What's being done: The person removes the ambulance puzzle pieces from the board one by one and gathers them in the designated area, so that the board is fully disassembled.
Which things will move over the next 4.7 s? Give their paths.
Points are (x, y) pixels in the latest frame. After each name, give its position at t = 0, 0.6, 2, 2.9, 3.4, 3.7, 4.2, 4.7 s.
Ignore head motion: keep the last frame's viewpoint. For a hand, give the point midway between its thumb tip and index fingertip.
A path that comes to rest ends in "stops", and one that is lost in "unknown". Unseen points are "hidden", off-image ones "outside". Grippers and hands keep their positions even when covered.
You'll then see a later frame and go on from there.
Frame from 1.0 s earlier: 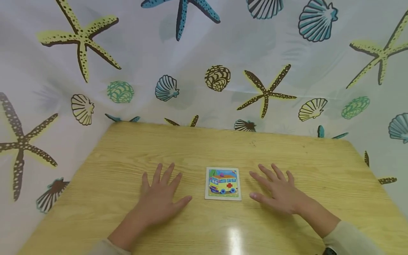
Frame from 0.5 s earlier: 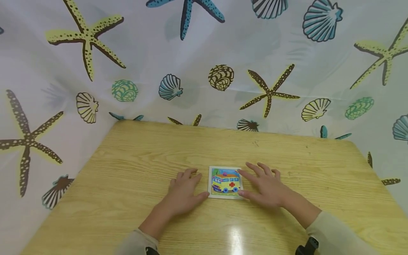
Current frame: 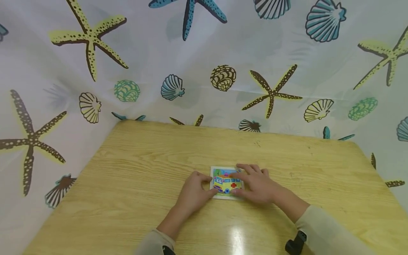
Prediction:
green tree corner puzzle piece: (218, 173) (218, 173) (219, 172) (241, 170) (251, 174) (251, 176) hidden hidden
right hand: (217, 177) (207, 171) (204, 170) (226, 165) (236, 167) (237, 170) (228, 167) (213, 170)

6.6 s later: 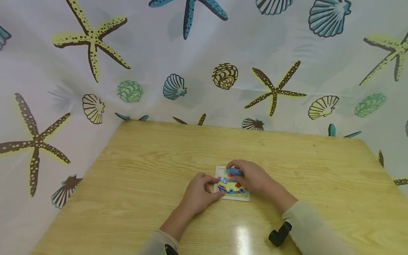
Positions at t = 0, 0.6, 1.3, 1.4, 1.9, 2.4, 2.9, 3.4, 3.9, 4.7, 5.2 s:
blue puzzle piece with red siren: (234, 171) (238, 167) (261, 170) (265, 171) (273, 174) (271, 176) hidden hidden hidden hidden hidden
blue and orange corner puzzle piece: (241, 173) (241, 173) (241, 173) (241, 173) (241, 173) (241, 173) (241, 173) (242, 173) (233, 176) (239, 172) (251, 175)
right hand: (215, 169) (220, 162) (244, 165) (247, 166) (254, 168) (253, 167) (231, 169) (226, 173) (226, 173) (225, 168) (234, 169)

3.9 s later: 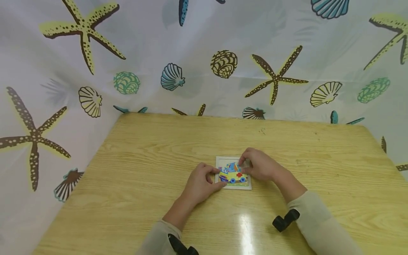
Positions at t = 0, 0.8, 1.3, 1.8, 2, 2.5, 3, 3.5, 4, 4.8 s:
blue and orange corner puzzle piece: (234, 167) (239, 163) (251, 165) (264, 161) (269, 161) (284, 162) (295, 165) stops
right hand: (227, 164) (226, 159) (235, 160) (246, 156) (250, 156) (263, 157) (272, 159) (275, 160) (262, 156) (232, 159)

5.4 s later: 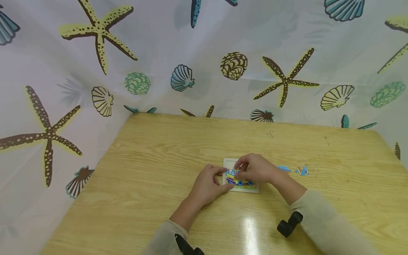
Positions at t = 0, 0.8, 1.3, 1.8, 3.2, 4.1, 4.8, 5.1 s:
ambulance windshield puzzle piece: (231, 174) (232, 173) (232, 173) (232, 174) (260, 174) (266, 180) stops
right hand: (222, 169) (221, 169) (221, 168) (220, 167) (246, 167) (251, 173) (248, 171) (237, 172)

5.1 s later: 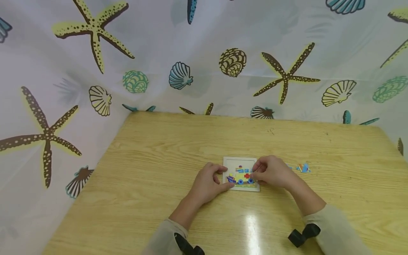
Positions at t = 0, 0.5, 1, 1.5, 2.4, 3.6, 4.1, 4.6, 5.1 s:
yellow puzzle piece with blue window: (241, 173) (241, 173) (240, 173) (242, 172) (250, 173) (281, 176) (284, 177) (283, 176) hidden
right hand: (237, 170) (226, 167) (226, 168) (227, 166) (236, 166) (263, 169) (267, 171) (268, 172) (256, 168)

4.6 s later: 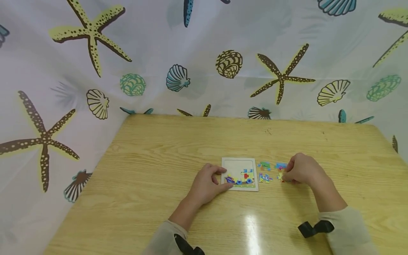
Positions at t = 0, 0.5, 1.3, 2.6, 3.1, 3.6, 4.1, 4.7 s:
red cross puzzle piece: (248, 174) (248, 174) (248, 174) (255, 174) (274, 173) (291, 173) (306, 176) (306, 180)
right hand: (266, 172) (255, 168) (236, 170) (242, 169) (258, 165) (271, 166) (284, 170) (285, 173)

